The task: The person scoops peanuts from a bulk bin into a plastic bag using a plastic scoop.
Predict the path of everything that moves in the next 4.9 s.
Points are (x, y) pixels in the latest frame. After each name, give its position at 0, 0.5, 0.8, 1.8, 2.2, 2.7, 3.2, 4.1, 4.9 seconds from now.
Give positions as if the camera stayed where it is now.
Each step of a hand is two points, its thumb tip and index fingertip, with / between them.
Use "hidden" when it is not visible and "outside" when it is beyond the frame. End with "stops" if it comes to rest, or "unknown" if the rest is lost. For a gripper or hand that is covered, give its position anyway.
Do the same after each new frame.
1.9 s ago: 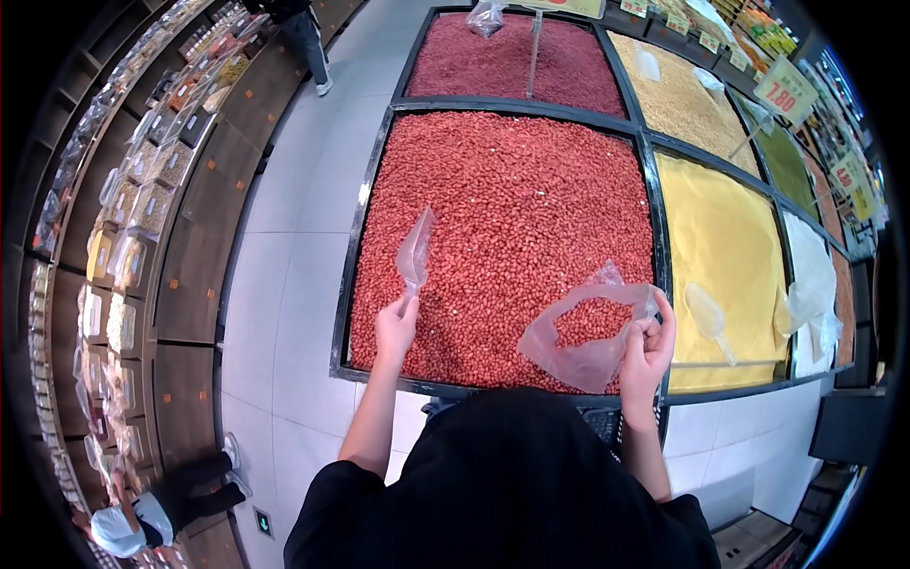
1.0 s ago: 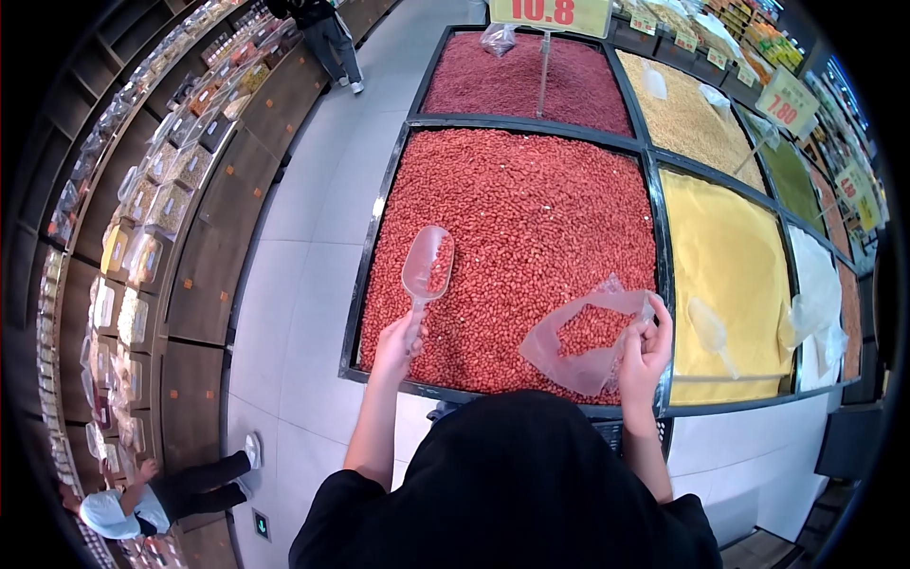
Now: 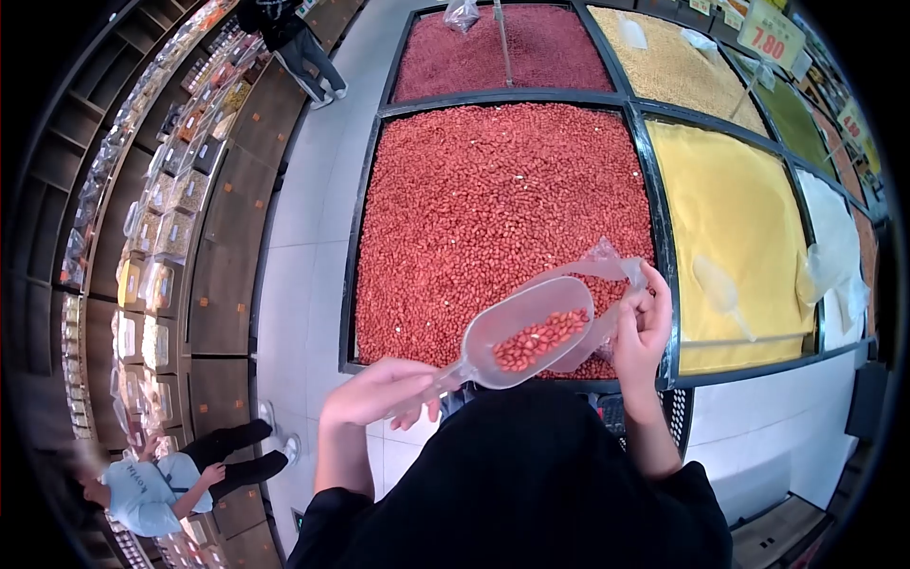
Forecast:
clear plastic scoop: (518, 339) (576, 304) (560, 293) (392, 259) (418, 250) (424, 250) (425, 252) (413, 256) (530, 329)
translucent plastic bag: (597, 296) (580, 306) (581, 304) (567, 304) (569, 303) (567, 302) (565, 304) (564, 307) (581, 300)
left hand: (427, 378)/(454, 383) (530, 348)/(524, 360) (538, 338)/(530, 331) (386, 307)/(399, 315) (411, 294)/(424, 300) (418, 291)/(431, 303) (417, 294)/(429, 301) (387, 311)/(409, 309) (462, 360)/(468, 385)

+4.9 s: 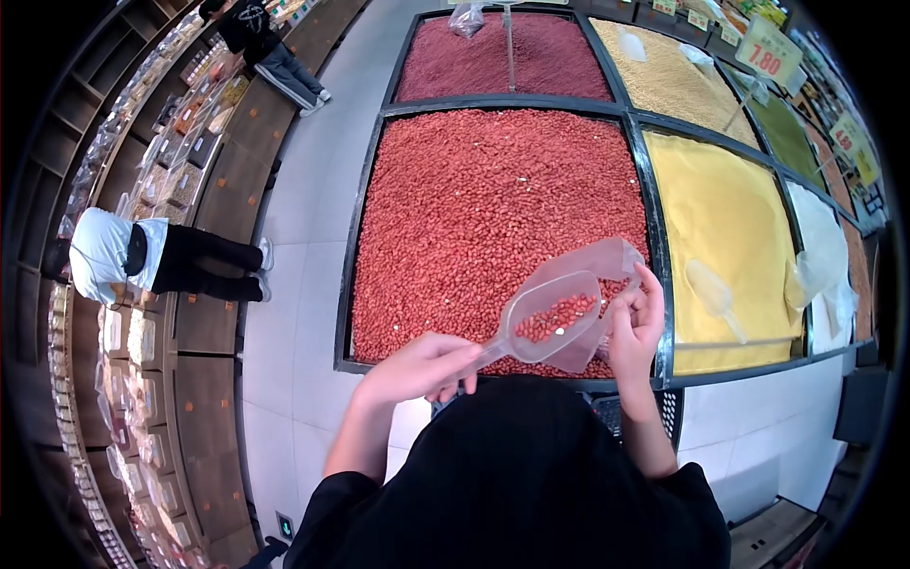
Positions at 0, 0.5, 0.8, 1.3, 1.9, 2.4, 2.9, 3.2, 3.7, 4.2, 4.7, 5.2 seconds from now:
clear plastic scoop: (543, 320) (554, 296) (558, 295) (425, 243) (372, 253) (390, 252) (413, 250) (420, 249) (434, 240) (484, 293) (561, 308) (572, 300)
translucent plastic bag: (589, 294) (583, 304) (581, 308) (568, 305) (570, 304) (569, 304) (569, 304) (570, 304) (569, 305) (583, 307) (576, 313) (574, 317)
left hand: (477, 351)/(480, 378) (544, 343)/(523, 339) (534, 343)/(520, 328) (401, 315)/(409, 305) (381, 292)/(385, 294) (397, 294)/(401, 294) (417, 294)/(425, 296) (421, 292)/(430, 295) (405, 291)/(426, 289) (398, 334)/(429, 344) (528, 359)/(523, 355) (525, 349)/(525, 324)
right hand: (618, 302)/(637, 265) (613, 308)/(634, 273) (612, 311)/(632, 275) (611, 306)/(634, 267) (611, 304)/(633, 267) (605, 305)/(627, 266) (604, 306)/(625, 268) (605, 302)/(624, 267) (607, 305)/(626, 269) (624, 304)/(646, 266) (625, 317)/(648, 278) (625, 321)/(646, 285)

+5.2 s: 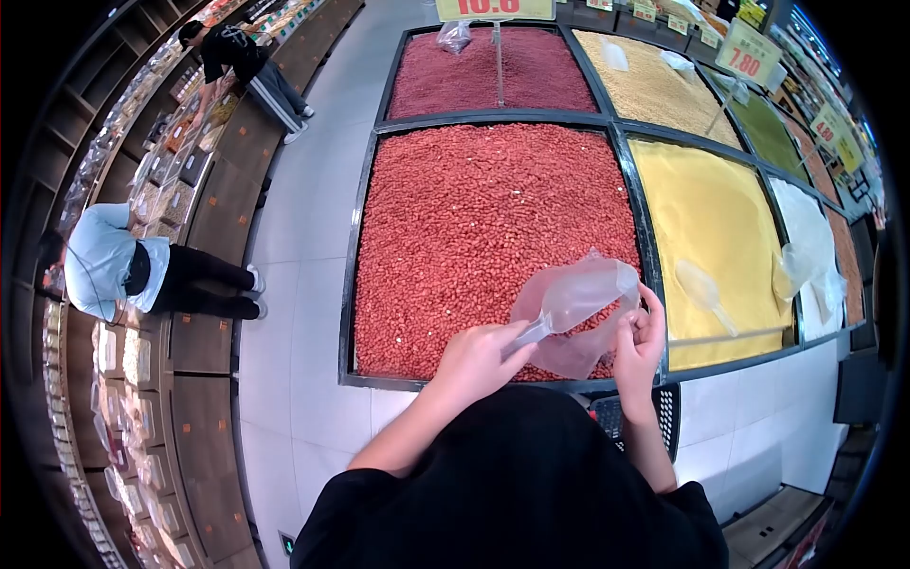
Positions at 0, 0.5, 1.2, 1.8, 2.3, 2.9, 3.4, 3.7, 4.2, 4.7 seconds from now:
clear plastic scoop: (573, 303) (447, 264) (423, 226) (429, 229) (433, 232) (433, 253) (532, 319) (566, 299) (467, 262) (367, 268)
translucent plastic bag: (574, 319) (571, 311) (573, 302) (569, 297) (568, 302) (571, 306) (591, 300) (578, 307) (571, 305) (567, 306)
left hand: (532, 350)/(531, 327) (417, 333)/(427, 320) (420, 264)/(425, 265) (424, 269)/(434, 275) (421, 274)/(434, 281) (387, 304)/(412, 310) (458, 346)/(474, 359) (533, 354)/(525, 345) (424, 321)/(426, 303) (373, 309)/(368, 305)
right hand: (622, 320)/(640, 285) (623, 312)/(640, 277) (620, 301)/(636, 270) (610, 291)/(625, 257) (611, 301)/(627, 266) (613, 304)/(626, 271) (613, 307)/(632, 275) (613, 309)/(630, 276) (608, 304)/(623, 267) (607, 299)/(621, 267)

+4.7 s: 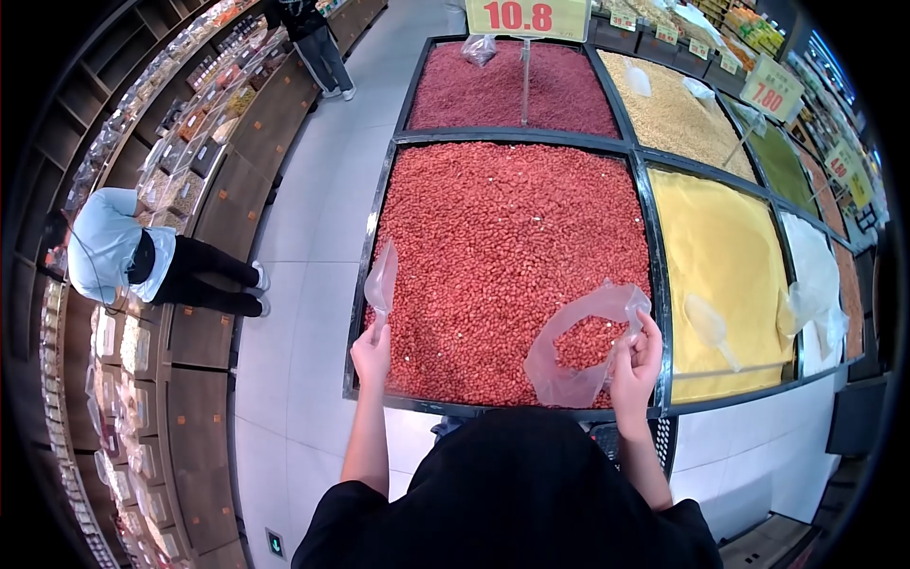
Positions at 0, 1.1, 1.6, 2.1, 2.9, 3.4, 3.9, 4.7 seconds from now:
clear plastic scoop: (381, 284) (411, 293) (421, 292) (479, 344) (590, 364) (455, 314) (403, 322) (429, 319)
left hand: (385, 327)/(380, 322) (406, 332)/(412, 335) (399, 335)/(416, 335) (403, 388)/(431, 390) (552, 414)/(542, 390) (428, 381)/(435, 371) (411, 362)/(420, 368) (434, 363)/(443, 367)
right hand: (622, 340)/(639, 310) (616, 351)/(634, 318) (621, 351)/(638, 319) (620, 356)/(639, 324) (638, 364)/(658, 333) (632, 367)/(651, 333) (626, 366)/(644, 333) (618, 359)/(636, 329)

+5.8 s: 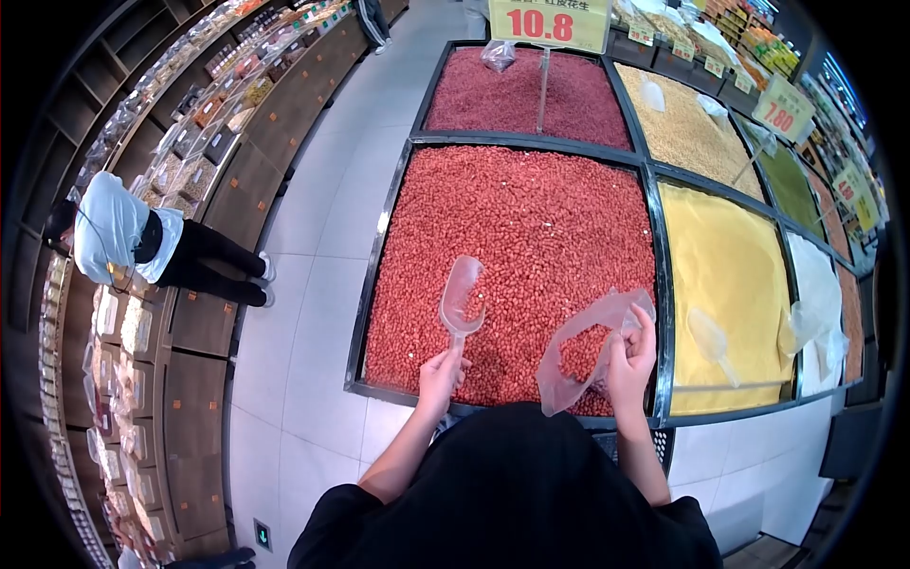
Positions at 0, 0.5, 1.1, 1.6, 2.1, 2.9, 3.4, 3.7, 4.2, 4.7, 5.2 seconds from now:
clear plastic scoop: (462, 303) (455, 304) (519, 346) (570, 356) (579, 344) (415, 302) (431, 297) (439, 299) (462, 299) stops
left hand: (454, 349)/(467, 357) (435, 355)/(454, 354) (445, 394)/(469, 397) (546, 407)/(539, 398) (520, 398)/(524, 372) (417, 349)/(422, 350) (431, 344)/(435, 341) (440, 347)/(444, 348) (461, 350)/(466, 344) (464, 351)/(470, 349) (460, 349)/(472, 360)
right hand: (615, 334)/(633, 305) (613, 342)/(630, 314) (630, 359)/(647, 329) (638, 368)/(657, 340) (631, 370)/(653, 337) (617, 358)/(633, 326) (613, 357)/(630, 323) (611, 355)/(628, 322) (610, 339)/(625, 309) (609, 342)/(624, 313) (605, 359)/(620, 331)

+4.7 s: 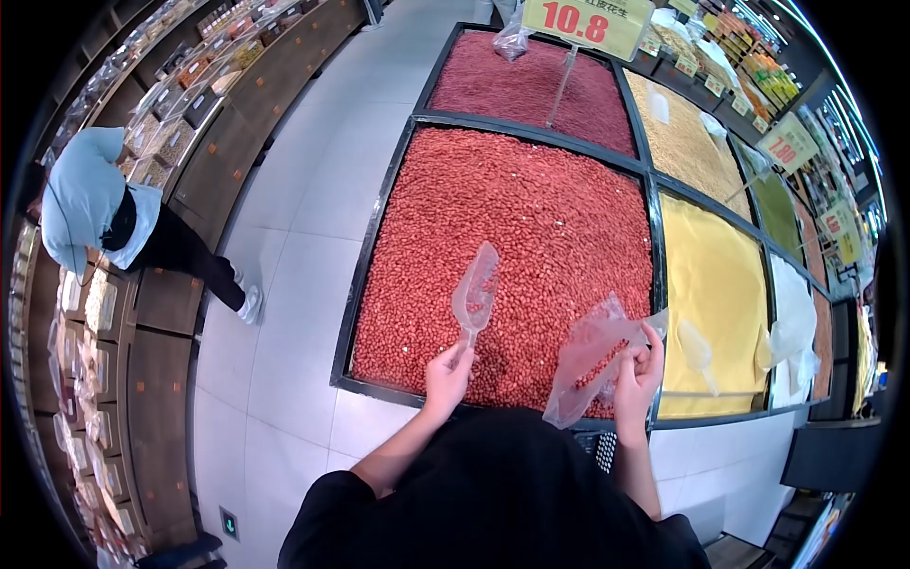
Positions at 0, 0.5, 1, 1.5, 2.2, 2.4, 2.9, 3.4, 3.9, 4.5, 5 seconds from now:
clear plastic scoop: (473, 296) (477, 298) (479, 310) (572, 377) (599, 376) (600, 384) (598, 399) (602, 373) (608, 381) (601, 357) (596, 375)
translucent plastic bag: (599, 357) (600, 363) (598, 367) (621, 362) (619, 363) (622, 361) (619, 359) (619, 364) (630, 361) stops
left hand: (470, 350)/(476, 348) (469, 348)/(479, 360) (438, 364)/(456, 367) (502, 414)/(516, 418) (560, 424)/(559, 419) (549, 424)/(548, 431) (534, 430)/(537, 439) (559, 415)/(562, 399) (558, 414)/(564, 392) (557, 400)/(558, 377) (546, 424)/(547, 404)
right hand: (627, 351)/(643, 325) (622, 368)/(638, 342) (637, 370)/(655, 344) (644, 381)/(665, 356) (649, 375)/(668, 352) (650, 379)/(671, 354) (654, 380)/(672, 357) (651, 382)/(671, 357) (660, 375)/(679, 351) (656, 374)/(674, 350) (665, 369)/(681, 346)

